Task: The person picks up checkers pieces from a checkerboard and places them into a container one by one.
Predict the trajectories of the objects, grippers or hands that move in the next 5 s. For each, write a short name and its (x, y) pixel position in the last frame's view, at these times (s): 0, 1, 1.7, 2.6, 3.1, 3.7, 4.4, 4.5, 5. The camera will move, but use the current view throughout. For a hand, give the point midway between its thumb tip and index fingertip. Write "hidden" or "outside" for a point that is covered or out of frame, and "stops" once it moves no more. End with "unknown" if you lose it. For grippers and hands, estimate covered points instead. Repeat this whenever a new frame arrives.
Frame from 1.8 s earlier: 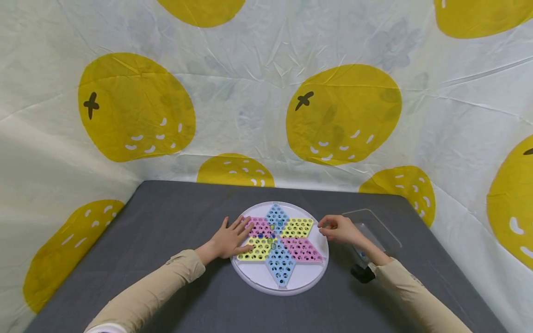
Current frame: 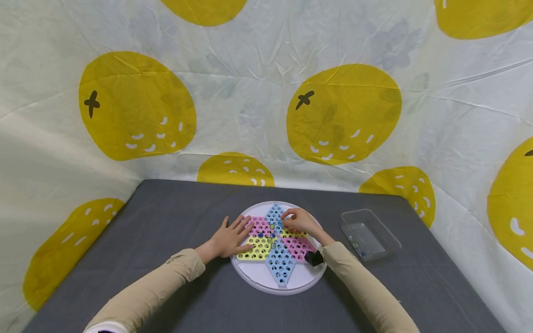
light blue glass marble: (282, 228) (282, 226) (284, 225) (296, 227) (303, 227) (318, 229) (350, 232) (354, 232) (370, 232)
right hand: (286, 222) (285, 225) (288, 226) (301, 230) (309, 229) (325, 233) (356, 234) (359, 234) (375, 232)

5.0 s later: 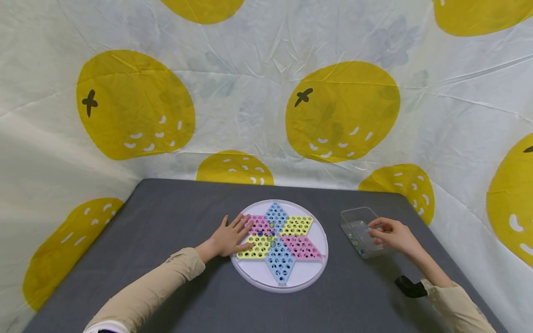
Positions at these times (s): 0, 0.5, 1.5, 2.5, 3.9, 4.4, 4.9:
right hand: (374, 230) (382, 228) (381, 226) (377, 225) (343, 234) (326, 241) (312, 246)

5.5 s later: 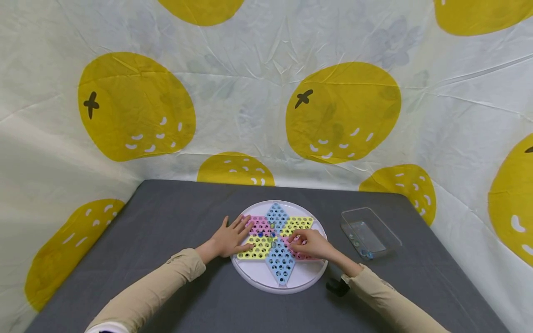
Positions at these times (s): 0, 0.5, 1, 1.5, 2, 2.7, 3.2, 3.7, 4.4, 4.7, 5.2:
clear greenish glass marble: (274, 244) (274, 244) (274, 244) (273, 245) (273, 245) (277, 246) (286, 244) (304, 242) (329, 240) (342, 236) (361, 226)
right hand: (296, 247) (282, 246) (279, 247) (278, 247) (279, 246) (283, 249) (293, 248) (310, 246) (336, 243) (348, 238) (367, 228)

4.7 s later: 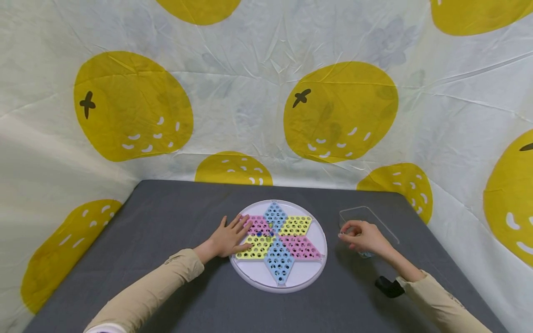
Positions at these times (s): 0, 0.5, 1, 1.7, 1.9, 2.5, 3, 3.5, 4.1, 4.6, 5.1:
clear greenish glass marble: (340, 235) (359, 225) (365, 222) hidden hidden hidden hidden hidden hidden hidden hidden
right hand: (346, 237) (364, 227) (372, 223) (373, 223) (373, 223) (371, 224) (364, 224) (352, 226) (331, 229) (312, 229) (296, 230)

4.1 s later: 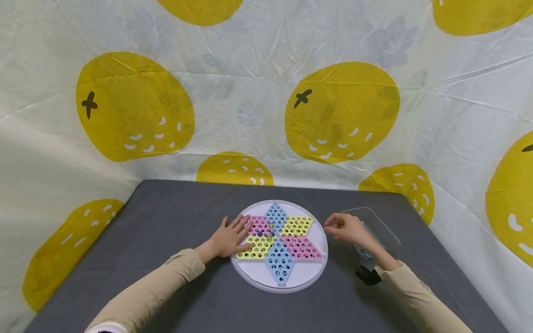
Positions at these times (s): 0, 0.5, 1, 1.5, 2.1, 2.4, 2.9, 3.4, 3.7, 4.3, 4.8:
yellow glass marble: (272, 226) (272, 226) (272, 226) (272, 226) (272, 226) (272, 226) (271, 226) (271, 225) (275, 226) (290, 230) (302, 232)
right hand: (332, 230) (313, 230) (296, 231) (284, 230) (276, 227) (275, 227) (275, 228) (276, 228) (279, 229) (296, 232) (308, 234)

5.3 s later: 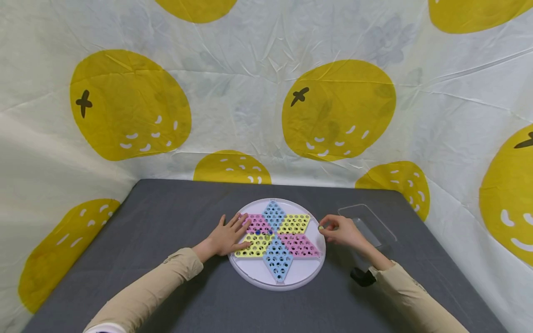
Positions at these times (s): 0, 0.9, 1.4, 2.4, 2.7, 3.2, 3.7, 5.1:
yellow glass marble: (321, 228) (360, 223) (371, 222) hidden hidden hidden hidden hidden
right hand: (326, 231) (365, 224) (377, 222) (377, 225) (374, 224) (363, 224) (346, 225) (290, 232)

